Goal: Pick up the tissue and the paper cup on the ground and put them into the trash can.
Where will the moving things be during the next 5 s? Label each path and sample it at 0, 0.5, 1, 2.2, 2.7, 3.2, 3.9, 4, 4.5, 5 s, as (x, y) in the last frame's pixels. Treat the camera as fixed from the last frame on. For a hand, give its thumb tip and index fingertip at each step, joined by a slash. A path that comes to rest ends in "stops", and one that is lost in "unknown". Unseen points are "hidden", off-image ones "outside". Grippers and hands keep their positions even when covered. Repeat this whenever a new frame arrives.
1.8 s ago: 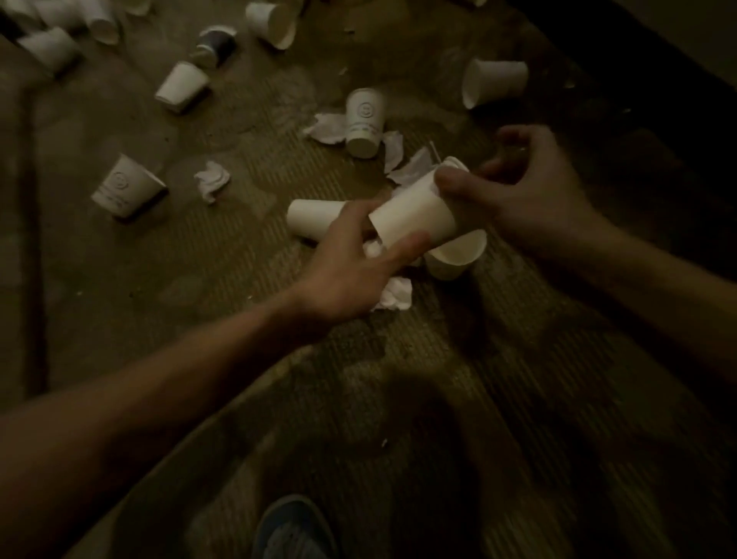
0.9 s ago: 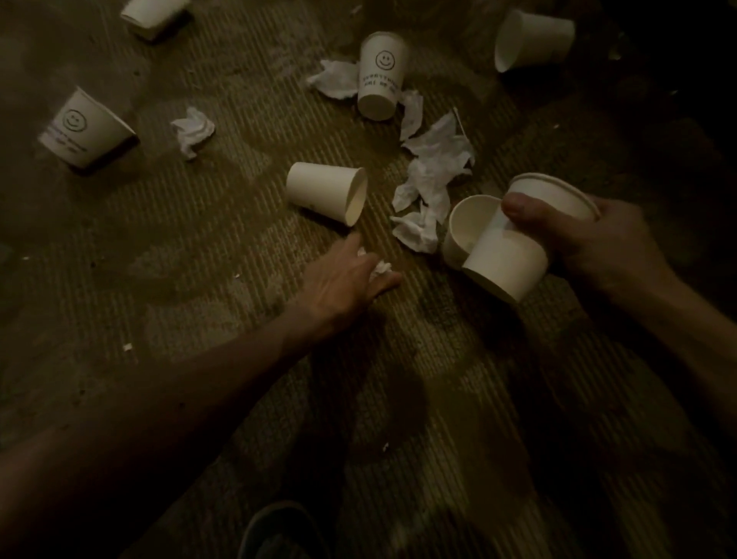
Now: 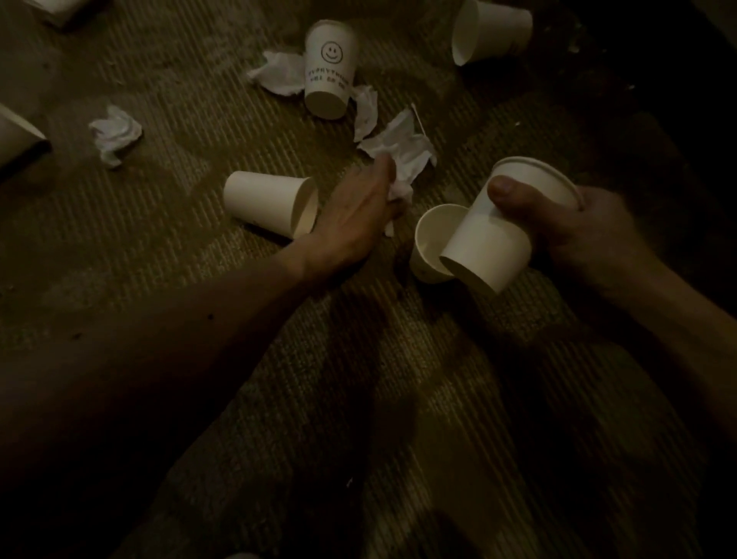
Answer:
white paper cup: (508, 225) (527, 207) (537, 211) (548, 214) outside hidden hidden hidden hidden hidden
bunch of crumpled white tissues: (401, 167) (408, 141) (413, 147) (467, 132) outside outside hidden hidden hidden hidden
white paper cup with dark print: (438, 242) (438, 242) (438, 242) (438, 242) (438, 242) (438, 242) (438, 242) (438, 242) (438, 242) (417, 234)
left hand: (402, 194)/(393, 180) (434, 151)/(380, 88) (421, 157)/(400, 128) (487, 89)/(471, 135) unknown
right hand: (513, 194)/(504, 186) (539, 173)/(518, 180) (540, 177)/(520, 200) (577, 142)/(542, 179) unknown

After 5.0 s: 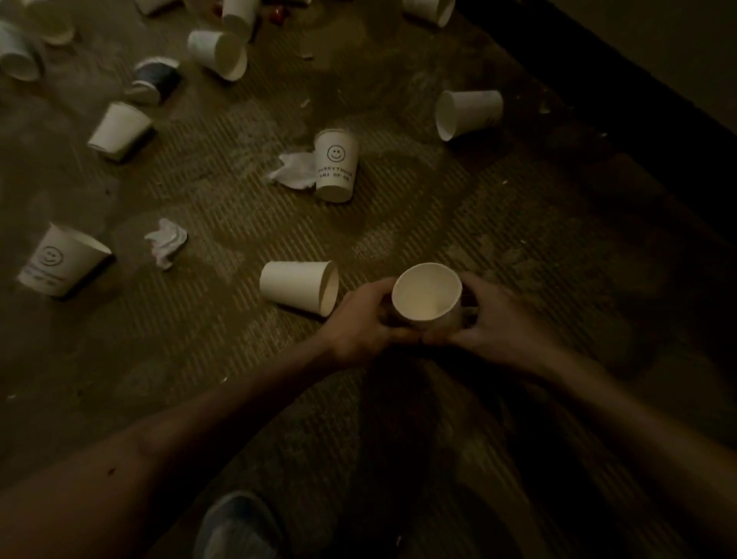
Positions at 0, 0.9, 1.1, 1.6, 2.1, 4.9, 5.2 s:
white paper cup with dark print: (427, 299) (371, 275) (372, 267) (405, 236) (418, 238) hidden hidden
paper cup with cartoon drawing: (299, 286) (306, 278) (316, 284) (344, 260) (359, 259) hidden hidden
left hand: (428, 337)/(421, 282) (316, 295)/(292, 282) (312, 268)/(323, 293) (327, 169)/(304, 169) (362, 180)/(337, 130) outside (197, 157)/(159, 182)
right hand: (415, 338)/(430, 274) (354, 253)/(348, 270) (365, 243)/(343, 263) (400, 209)/(381, 230) (408, 212)/(394, 235) (700, 157)/(655, 114) (254, 202)/(257, 193)

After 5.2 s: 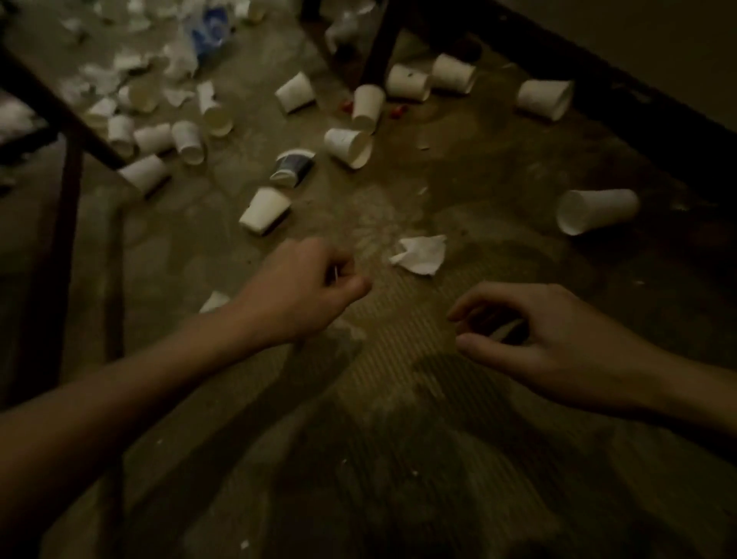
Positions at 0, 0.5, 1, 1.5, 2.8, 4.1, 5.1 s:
crumpled white tissue: (420, 255) (420, 255) (389, 245) (256, 335) hidden hidden hidden
small crumpled white tissue: (214, 302) (280, 295) (284, 310) (236, 331) hidden hidden hidden
smiley face paper cup: (214, 323) (214, 323) (214, 323) (214, 323) (243, 346) (461, 231) hidden
smiley face paper cup: (597, 210) (597, 210) hidden hidden hidden (575, 227) hidden
left hand: (374, 277)/(344, 300) (308, 320)/(306, 301) (302, 309)/(284, 300) (224, 307)/(235, 320) (175, 363)/(177, 353) (483, 200)/(468, 228) unknown
right hand: (451, 342)/(438, 323) (388, 299)/(381, 275) (380, 256)/(392, 265) (225, 297)/(229, 331) (234, 320)/(235, 329) (580, 241)/(566, 197) unknown

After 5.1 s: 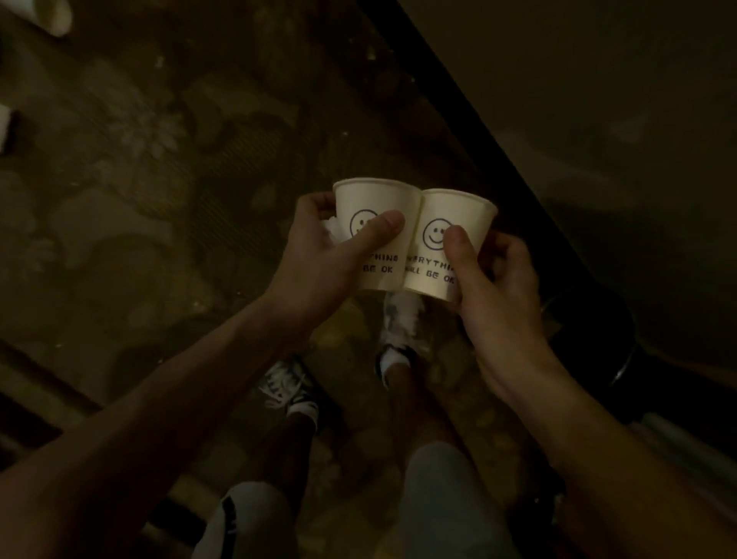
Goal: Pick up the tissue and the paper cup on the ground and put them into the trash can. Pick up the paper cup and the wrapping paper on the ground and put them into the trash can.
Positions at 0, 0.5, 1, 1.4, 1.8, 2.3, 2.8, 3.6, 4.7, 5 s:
small crumpled white tissue: (333, 229) (495, 296) (571, 327) hidden hidden hidden hidden hidden hidden hidden
smiley face paper cup: (375, 233) (590, 328) (588, 339) hidden hidden hidden hidden hidden hidden hidden
smiley face paper cup: (450, 243) (641, 353) hidden hidden hidden hidden hidden hidden hidden hidden
left hand: (396, 217)/(350, 193) (609, 325)/(564, 299) (587, 348)/(563, 312) (581, 312)/(564, 312) outside outside outside outside outside outside
right hand: (459, 234)/(472, 224) (640, 354)/(669, 356) (588, 362)/(587, 360) (563, 358)/(577, 348) (71, 313)/(94, 215) outside outside outside outside outside

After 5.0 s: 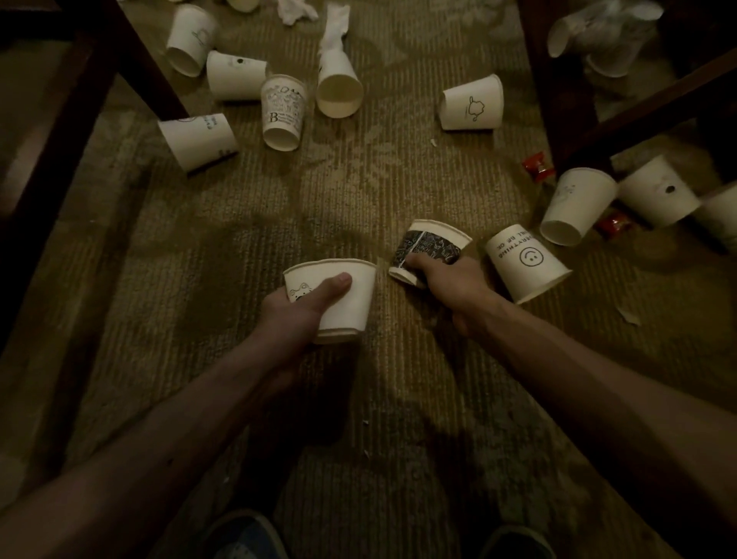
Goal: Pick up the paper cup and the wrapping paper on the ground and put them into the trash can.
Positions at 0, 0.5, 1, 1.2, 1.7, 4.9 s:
flattened paper cup with bear face: (330, 300) (372, 278) (402, 278) (397, 268) (412, 257) hidden
black patterned paper cup: (428, 254) (422, 258) (444, 260) (432, 255) (445, 245) hidden
left hand: (351, 277)/(328, 284) (386, 240)/(411, 256) (452, 248)/(448, 256) (443, 242)/(442, 249) (458, 226)/(457, 236) unknown
right hand: (403, 255)/(425, 267) (437, 253)/(411, 272) (519, 214)/(499, 239) (523, 246)/(550, 218) (539, 264)/(548, 251) unknown

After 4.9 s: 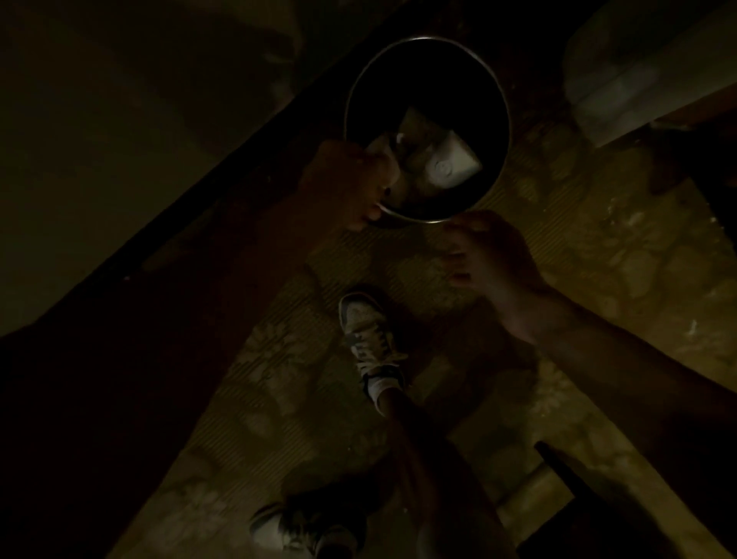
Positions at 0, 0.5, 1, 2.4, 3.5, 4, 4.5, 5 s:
paper cup with printed text: outside outside outside (24, 492) outside outside outside outside
red candy wrapper: outside outside outside outside outside outside (31, 558) (60, 558)
thin white paper strip: (139, 504) (139, 504) (139, 504) (139, 504) (138, 514) (90, 541) (85, 551) (85, 551)
left hand: (390, 155)/(386, 173) outside outside (24, 511)/outside outside outside outside outside
right hand: (442, 227)/(443, 217) outside outside (8, 502)/(24, 500) (142, 508)/(143, 501) (74, 540)/(69, 534) outside outside

